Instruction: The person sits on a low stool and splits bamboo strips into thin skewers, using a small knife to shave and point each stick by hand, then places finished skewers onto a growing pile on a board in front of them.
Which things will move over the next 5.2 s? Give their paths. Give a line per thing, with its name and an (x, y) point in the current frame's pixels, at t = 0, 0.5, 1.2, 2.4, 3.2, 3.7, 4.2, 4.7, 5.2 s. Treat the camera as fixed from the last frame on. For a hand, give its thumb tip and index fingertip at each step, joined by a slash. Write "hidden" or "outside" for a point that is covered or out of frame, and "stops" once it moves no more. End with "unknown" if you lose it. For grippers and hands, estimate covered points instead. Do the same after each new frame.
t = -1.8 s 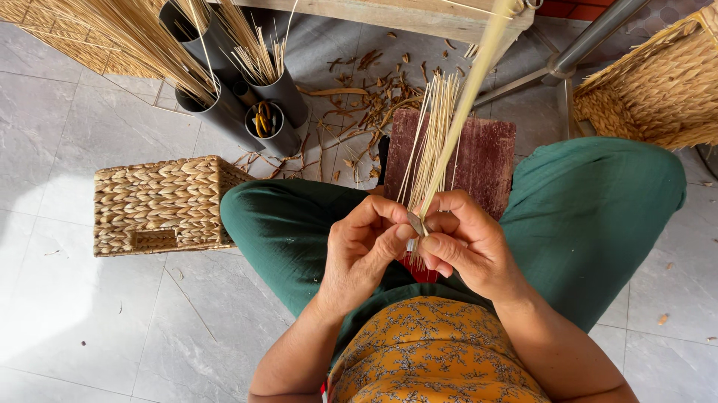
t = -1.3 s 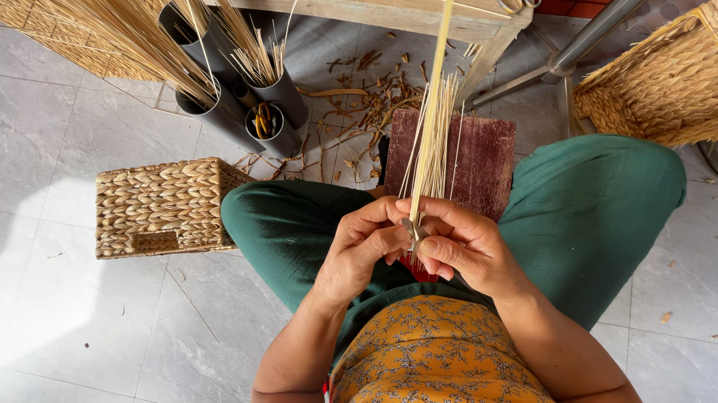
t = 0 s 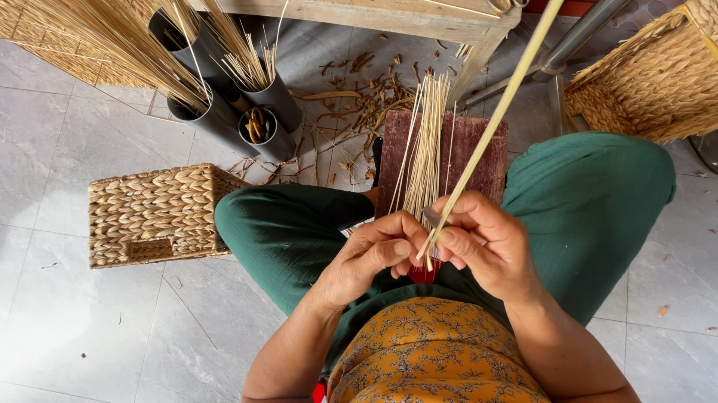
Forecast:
small knife with dark handle: (433, 217) (429, 213) (453, 195) (484, 178) (473, 177) (525, 193) (569, 177) (655, 151) (464, 164)
flat bamboo strip: (491, 129) (498, 121) (505, 133) (511, 155) (486, 174) (471, 217) (454, 237) (398, 226) (425, 174)
left hand: (412, 249)/(421, 253) (413, 252)/(411, 267) (393, 282)/(391, 298) (433, 256)/(440, 279) (441, 219)/(450, 236) (412, 260)/(416, 279) (389, 274)/(393, 292) (367, 264)/(373, 279) (406, 202)/(412, 208)
right hand: (446, 234)/(436, 213) (441, 228)/(434, 206) (464, 211)/(458, 188) (483, 195)/(474, 176) (476, 199)/(465, 178) (524, 175)/(511, 161) (580, 145)/(566, 133) (714, 94)/(698, 75) (432, 161)/(431, 161)

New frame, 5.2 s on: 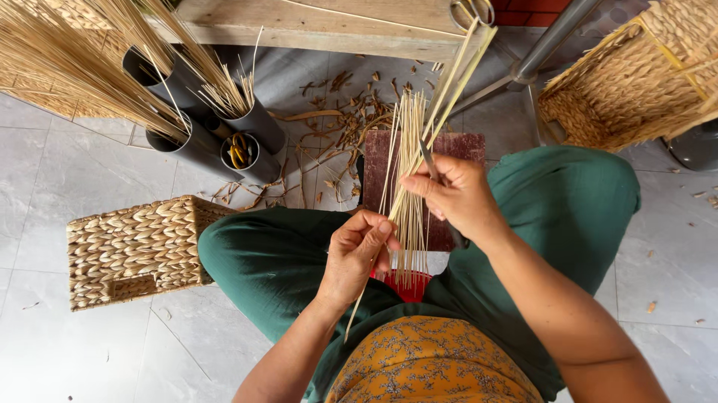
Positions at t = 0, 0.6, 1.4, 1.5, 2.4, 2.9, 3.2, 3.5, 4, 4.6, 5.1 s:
small knife with dark handle: (438, 185) (549, 50) (437, 97) (434, 98) (518, 33) (476, 32) (427, 58) (443, 69) (448, 95) (478, 31) (465, 41)
flat bamboo strip: (402, 196) (333, 155) (383, 118) (390, 118) (367, 154) (315, 189) (313, 197) (327, 179) (398, 116) (440, 4) (405, 1)
thin split bamboo strip: hidden (487, 42) (411, 97) (412, 86) (447, 71) outside (405, 10) (390, 4) stops
left hand: (385, 224)/(391, 230) (338, 172)/(344, 170) (400, 145)/(416, 144) (404, 146)/(420, 145) (378, 186)/(386, 188) (316, 191)/(331, 189) (317, 199)/(322, 193) (333, 191)/(338, 183) (389, 189)/(391, 181) (355, 203)/(359, 201) (370, 202)/(369, 198)
right hand: (407, 183)/(407, 183) (524, 3)/(521, 12) (409, 99)/(405, 108) (407, 104)/(403, 113) (485, 9)/(483, 12) outside (428, 12)/(428, 11) (408, 36)/(407, 42) (410, 63)/(410, 80) outside (449, 4)/(439, 5)

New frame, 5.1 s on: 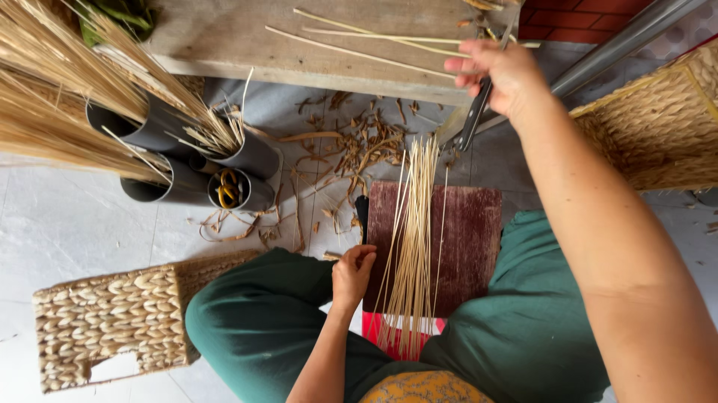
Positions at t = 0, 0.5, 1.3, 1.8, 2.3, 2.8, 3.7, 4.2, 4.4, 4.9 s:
small knife with dark handle: (487, 90) (545, 187) (584, 211) (531, 236) (426, 262) (438, 262) (567, 225) (483, 224) (457, 223) (538, 191)
thin bamboo skewer: hidden (391, 247) (398, 214) (379, 255) (420, 237) (445, 234) (436, 283) (401, 243) (447, 227) (555, 164)
left hand: (373, 252)/(371, 245) (393, 264)/(384, 266) (390, 246)/(387, 245) (374, 268)/(382, 268) (405, 281)/(410, 277) (408, 296)/(414, 301) (382, 338)/(384, 341) (383, 289)/(391, 293) (417, 284)/(422, 287) (416, 102)/(415, 99)
right hand: (471, 47)/(459, 45) (535, 127)/(516, 126) (577, 162)/(533, 163) (522, 190)/(474, 184) (433, 272)/(411, 254) (449, 274)/(430, 255) (552, 192)/(541, 182) (487, 226)/(461, 193) (465, 236)/(441, 218) (540, 205)/(530, 189)

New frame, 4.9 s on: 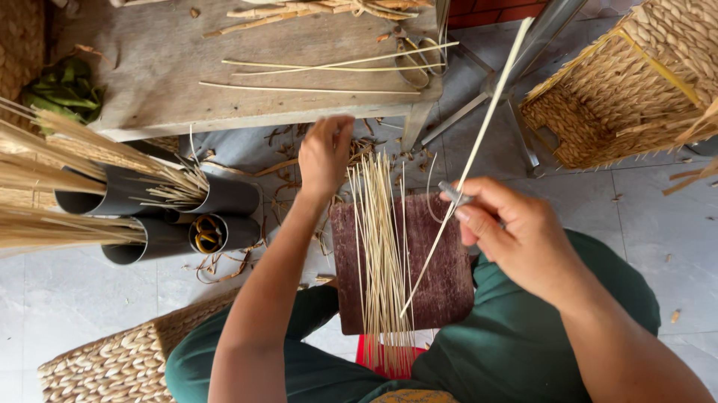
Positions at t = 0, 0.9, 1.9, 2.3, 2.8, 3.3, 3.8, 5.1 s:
small knife with dark handle: (458, 198) (445, 222) (483, 229) (438, 243) (390, 249) (385, 245) (419, 264) (535, 191)
flat bamboo strip: (346, 64) (333, 73) (326, 178) (318, 296) (332, 153) (287, 174) (281, 181) (215, 102)
thin bamboo skewer: (468, 168) (441, 195) (453, 168) (430, 217) (402, 267) (395, 263) (406, 258) (504, 185)
left hand: (348, 123)/(348, 120) (363, 78)/(361, 77) (304, 36)/(304, 30) (329, 288)/(334, 272) (309, 181)/(325, 174) (289, 170)/(297, 155) (272, 168)/(277, 156) (210, 98)/(212, 94)
right hand: (462, 212)/(451, 196) (447, 236)/(443, 214) (459, 169)/(445, 173) (412, 189)/(393, 190) (367, 267)/(364, 258) (366, 266)/(366, 270) (381, 247)/(362, 245) (519, 147)/(515, 152)

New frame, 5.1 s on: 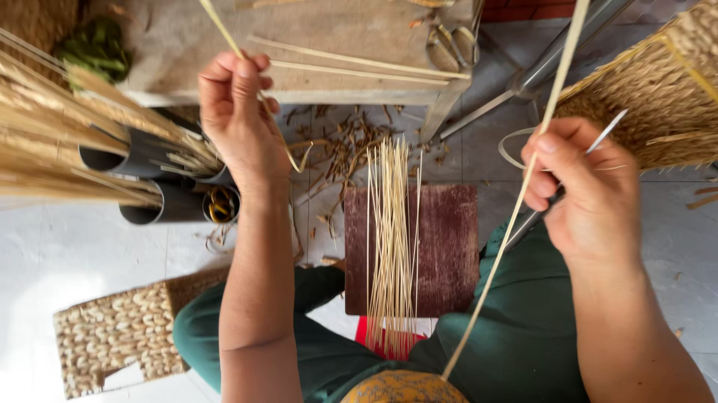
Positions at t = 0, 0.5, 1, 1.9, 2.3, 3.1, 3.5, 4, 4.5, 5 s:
small knife with dark handle: (559, 188) (530, 215) (572, 198) (545, 185) (541, 186) (450, 204) (416, 225) (375, 252) (452, 246) (532, 229)
flat bamboo strip: (249, 69) (245, 187) (288, 222) (338, 66) (335, 63) (340, 58) stops
thin bamboo skewer: (527, 179) (506, 216) (522, 225) (494, 198) (501, 180) (412, 201) (364, 197) (396, 198) (410, 219) (362, 207)
left hand: (243, 66)/(245, 62) (240, 171)/(238, 165) (281, 221)/(282, 218) (232, 62)/(246, 70) (255, 27)/(261, 25) (394, 276)/(409, 260) (344, 276)/(357, 265) (353, 283)/(362, 273) (336, 308)/(344, 306) (306, 303)/(317, 299)
right hand: (548, 142)/(543, 147) (546, 141)/(549, 162) (603, 147)/(604, 168) (536, 133)/(536, 146) (524, 145)/(520, 147) (421, 167)/(423, 170) (392, 236)/(373, 199) (379, 258)/(360, 248) (428, 222)/(408, 213) (533, 183)/(508, 160)

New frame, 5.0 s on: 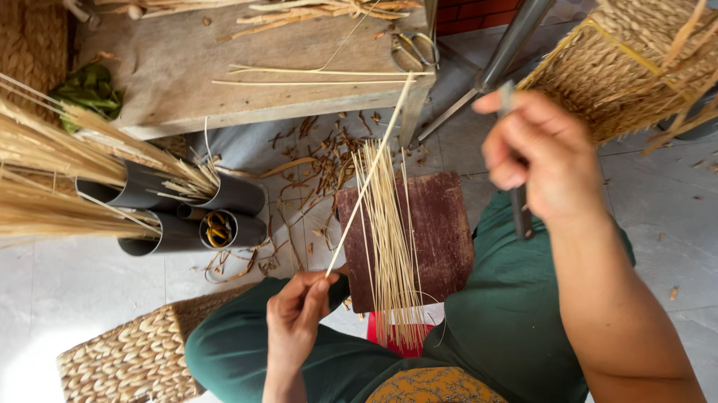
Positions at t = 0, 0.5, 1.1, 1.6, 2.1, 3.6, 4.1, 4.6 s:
small knife with dark handle: (515, 162) (440, 197) (530, 168) (478, 192) (510, 180) (498, 177) (516, 174) (499, 179)
thin bamboo skewer: (365, 188) (423, 163) (388, 190) (415, 188) (393, 195) (411, 201) (400, 196) (405, 201)
left hand: (324, 283)/(334, 280) (361, 262)/(369, 259) (335, 279)/(343, 276) (348, 277)/(355, 273) (335, 283)/(343, 279) (346, 286)/(353, 280) stops
right hand: (508, 123)/(484, 108) (427, 187)/(406, 183) (525, 119)/(505, 97) (457, 163)/(436, 150) (496, 146)/(477, 117) (494, 136)/(490, 109) (513, 138)/(502, 90) (487, 138)/(480, 108)

